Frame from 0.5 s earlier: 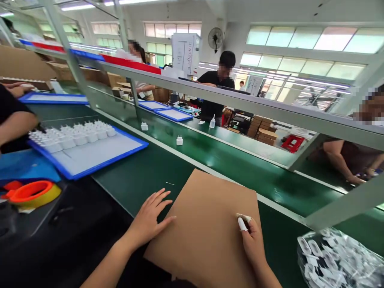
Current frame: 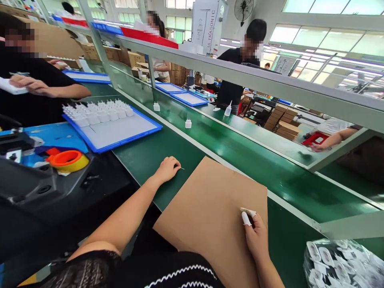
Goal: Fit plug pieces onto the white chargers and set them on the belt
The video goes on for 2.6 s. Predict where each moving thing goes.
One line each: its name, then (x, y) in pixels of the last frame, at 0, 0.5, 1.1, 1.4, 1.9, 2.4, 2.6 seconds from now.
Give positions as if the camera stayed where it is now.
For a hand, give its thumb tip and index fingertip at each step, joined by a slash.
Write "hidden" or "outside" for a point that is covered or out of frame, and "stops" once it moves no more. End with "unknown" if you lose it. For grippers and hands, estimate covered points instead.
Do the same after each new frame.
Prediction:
thin small stick: (181, 168) (234, 201) (237, 217) (237, 218) (238, 219) (238, 219) (235, 215)
left hand: (179, 167)/(179, 167) (229, 193)/(233, 193) (237, 214)/(231, 217) (239, 217)/(234, 217) (240, 219)/(231, 220) (240, 216)/(229, 217) (238, 214)/(231, 212)
right hand: (244, 215)/(241, 210) (245, 214)/(245, 207) (239, 217)/(244, 218) (240, 219)/(244, 215) (241, 218)/(242, 213) (240, 218)/(242, 211) (237, 218)/(236, 214)

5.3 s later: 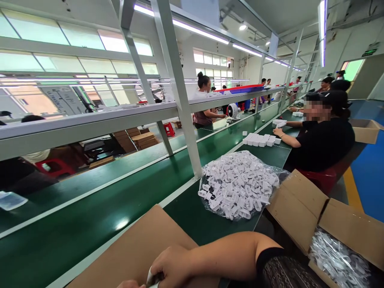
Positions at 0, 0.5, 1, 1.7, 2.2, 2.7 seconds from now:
thin small stick: hidden hidden outside (171, 250) hidden hidden
right hand: outside outside outside (178, 246)/(180, 254) (278, 237)/(283, 244) (253, 232)/(249, 236)

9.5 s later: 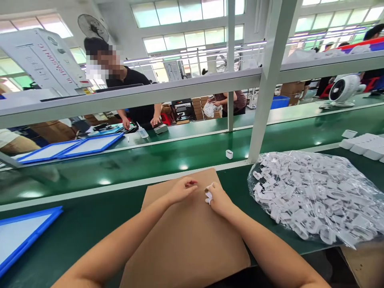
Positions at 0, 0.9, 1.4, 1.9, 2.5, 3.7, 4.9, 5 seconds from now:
white charger body: (229, 154) (219, 159) (199, 188) (196, 197) (188, 193) (186, 198) (197, 201) (198, 201)
small white plug piece: (208, 198) (203, 206) (207, 198) (214, 191) (212, 182) (195, 195) (197, 199) (197, 199)
left hand: (198, 187)/(198, 183) (219, 161)/(219, 158) (195, 189)/(191, 182) (201, 201)/(198, 190) (199, 200)/(199, 197) (198, 202)/(198, 198) (195, 204)/(197, 200) (195, 204)/(197, 200)
right hand: (208, 199)/(205, 193) (206, 208)/(200, 201) (204, 202)/(201, 195) (212, 193)/(210, 190) (205, 180)/(207, 181) (199, 196)/(193, 195) (200, 202)/(196, 196) (199, 203)/(197, 197)

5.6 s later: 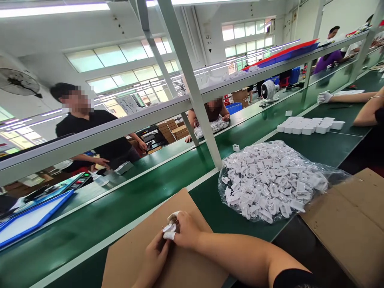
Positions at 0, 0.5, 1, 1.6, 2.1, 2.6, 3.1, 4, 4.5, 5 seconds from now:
white charger body: (169, 230) (157, 199) (150, 197) (138, 201) (164, 210) (160, 223) (160, 226) (152, 219) (136, 197) (81, 232)
small white plug piece: hidden hidden hidden hidden hidden hidden hidden hidden (199, 188) (190, 207)
left hand: (169, 238)/(170, 229) (158, 198)/(156, 199) (154, 199)/(134, 199) (141, 204)/(125, 207) (166, 208)/(171, 205) (169, 224)/(176, 216) (173, 230)/(173, 209) (167, 216)/(166, 211) (149, 195)/(143, 194) (168, 188)/(159, 178)
right hand: (169, 235)/(169, 222) (169, 235)/(173, 217) (171, 235)/(172, 218) (173, 228)/(172, 217) (174, 213)/(173, 203) (165, 225)/(171, 217) (169, 231)/(174, 223) (217, 178)/(217, 170) (199, 189)/(197, 187) (192, 209)/(188, 208)

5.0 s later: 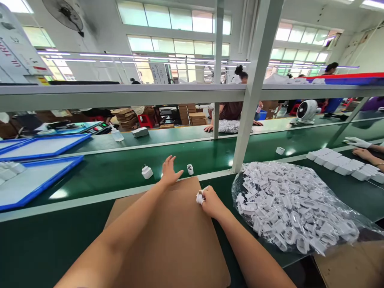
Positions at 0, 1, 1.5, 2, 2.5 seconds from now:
white charger body: (190, 169) (158, 218) (144, 222) (137, 226) (137, 226)
small white plug piece: (200, 198) (188, 196) (182, 204) (174, 210) (176, 210)
left hand: (181, 170)/(175, 157) (190, 221)/(183, 203) (181, 218)/(180, 211) (179, 216)/(179, 214) (180, 217)/(179, 213)
right hand: (201, 201)/(198, 199) (188, 198)/(188, 190) (180, 207)/(183, 198) (179, 209)/(175, 206) (184, 205)/(178, 206)

